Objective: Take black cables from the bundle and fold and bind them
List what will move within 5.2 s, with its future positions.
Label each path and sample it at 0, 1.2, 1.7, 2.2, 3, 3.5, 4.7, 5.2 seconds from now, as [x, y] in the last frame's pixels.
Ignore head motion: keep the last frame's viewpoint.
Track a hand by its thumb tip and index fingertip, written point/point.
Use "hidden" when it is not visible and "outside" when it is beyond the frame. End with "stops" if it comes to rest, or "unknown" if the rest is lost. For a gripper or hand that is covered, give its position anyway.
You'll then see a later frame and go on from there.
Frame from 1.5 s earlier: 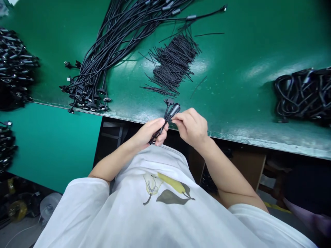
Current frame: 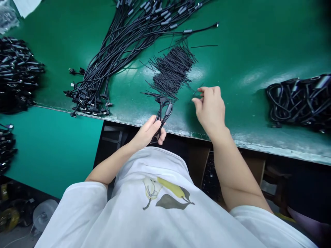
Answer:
black cable with grey sleeve: [162, 120] [221, 98] [187, 123] [164, 122] [146, 106] [149, 100] [166, 122] [171, 141]
black twist tie: [195, 94] [196, 86] stops
left hand: [163, 119]/[164, 125] [113, 108]/[114, 115] [137, 127]/[136, 138] [108, 112]/[117, 110] [125, 113]/[136, 106] [129, 106]/[140, 98] [161, 126]/[156, 134] [167, 145]/[166, 152]

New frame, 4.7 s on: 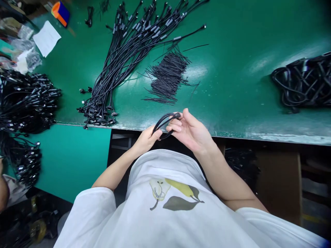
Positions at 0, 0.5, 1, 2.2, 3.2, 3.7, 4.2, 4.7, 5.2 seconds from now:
black cable with grey sleeve: [165, 123] [174, 140] [173, 140] [173, 135] [170, 110] [171, 115] [164, 136] [164, 139] [165, 117]
black twist tie: [193, 85] [193, 85] [193, 85] [193, 85] [175, 113] hidden hidden hidden hidden
left hand: [162, 128]/[160, 136] [172, 145]/[172, 153] [177, 146]/[179, 148] [179, 136]/[177, 145] [172, 111]/[179, 111] [168, 120]/[174, 116] [168, 131]/[168, 133] [170, 137]/[171, 136] [166, 120]/[167, 121]
right hand: [180, 106]/[177, 117] [180, 123]/[178, 130] [180, 109]/[166, 115] [181, 110]/[176, 125] [179, 118]/[173, 119] [170, 122]/[168, 123] [172, 131]/[166, 131] [172, 132]/[168, 134] [165, 123]/[169, 127]

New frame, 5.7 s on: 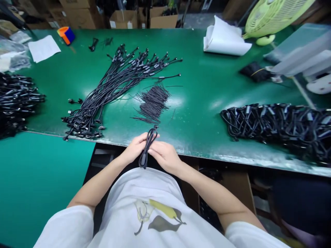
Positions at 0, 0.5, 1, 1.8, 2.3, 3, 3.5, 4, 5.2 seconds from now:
black cable with grey sleeve: [148, 147] [153, 142] [155, 137] [160, 134] [239, 115] hidden hidden hidden hidden
black cable with grey sleeve: hidden hidden hidden hidden hidden hidden [107, 82] [88, 44] [126, 122]
left hand: [151, 140]/[158, 141] [151, 137]/[159, 144] [156, 144]/[162, 133] [156, 140]/[156, 124] [135, 124]/[137, 115] [101, 101]/[102, 99] [79, 111]/[81, 111] outside/[17, 129] [102, 124]/[114, 120]
right hand: [150, 148]/[149, 153] [155, 140]/[157, 149] [155, 140]/[150, 144] [165, 133]/[163, 130] [244, 118]/[249, 110] [191, 110]/[186, 100] [129, 65]/[132, 68] [157, 26]/[151, 30] [181, 131]/[175, 128]

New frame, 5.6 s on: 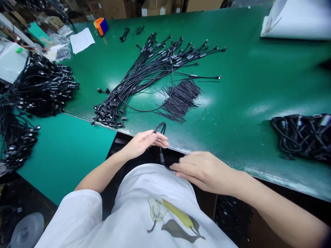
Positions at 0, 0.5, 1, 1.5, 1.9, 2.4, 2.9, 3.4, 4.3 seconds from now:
black cable with grey sleeve: [161, 136] [174, 140] [175, 148] [178, 152] [180, 148] [187, 147] [189, 140] [175, 130] [175, 142]
black twist tie: [202, 115] [202, 115] [202, 115] [202, 115] [202, 115] [202, 115] [202, 115] [200, 124] hidden
left hand: [157, 134]/[163, 141] [169, 137]/[166, 147] [177, 161]/[172, 154] [179, 154]/[181, 160] [182, 146]/[178, 160] [188, 147]/[184, 156] [182, 143]/[179, 150] [180, 130]/[179, 135] [174, 145]/[179, 139]
right hand: [178, 166]/[174, 165] [187, 127]/[182, 140] [179, 138]/[176, 141] [183, 126]/[181, 133] [187, 121]/[184, 130] [193, 119]/[193, 129] [202, 117]/[195, 125] [198, 125]/[201, 127] [174, 149]/[169, 152]

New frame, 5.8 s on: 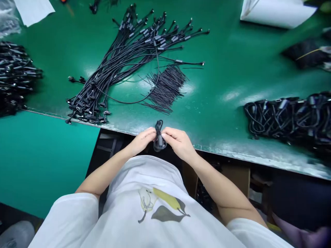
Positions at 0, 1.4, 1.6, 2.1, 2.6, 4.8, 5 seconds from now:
black cable with grey sleeve: [159, 136] outside hidden hidden hidden hidden hidden
black cable with grey sleeve: [145, 99] [145, 99] [145, 99] [145, 99] [125, 72] [133, 113] [132, 113]
left hand: [158, 134]/[162, 141] [156, 121]/[159, 120] [156, 120]/[158, 119] [124, 106]/[126, 99] [96, 91]/[98, 91] [115, 120]/[122, 114] [114, 118]/[121, 112]
right hand: [161, 132]/[163, 141] outside outside [174, 102]/[171, 101] [151, 58]/[151, 61] unknown

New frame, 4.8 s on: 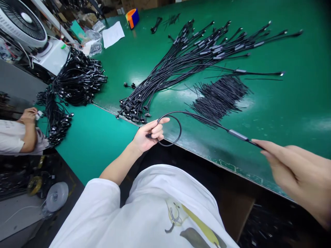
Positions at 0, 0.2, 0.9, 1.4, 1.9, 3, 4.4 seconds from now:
black cable with grey sleeve: [178, 118] [177, 118] [193, 145] [193, 158] [195, 162] [178, 137] [193, 157]
left hand: [158, 122]/[166, 118] [157, 119]/[166, 116] [188, 142]/[185, 152] [192, 172]/[190, 158] [197, 171]/[197, 170] [176, 134]/[179, 142] [191, 164]/[183, 167]

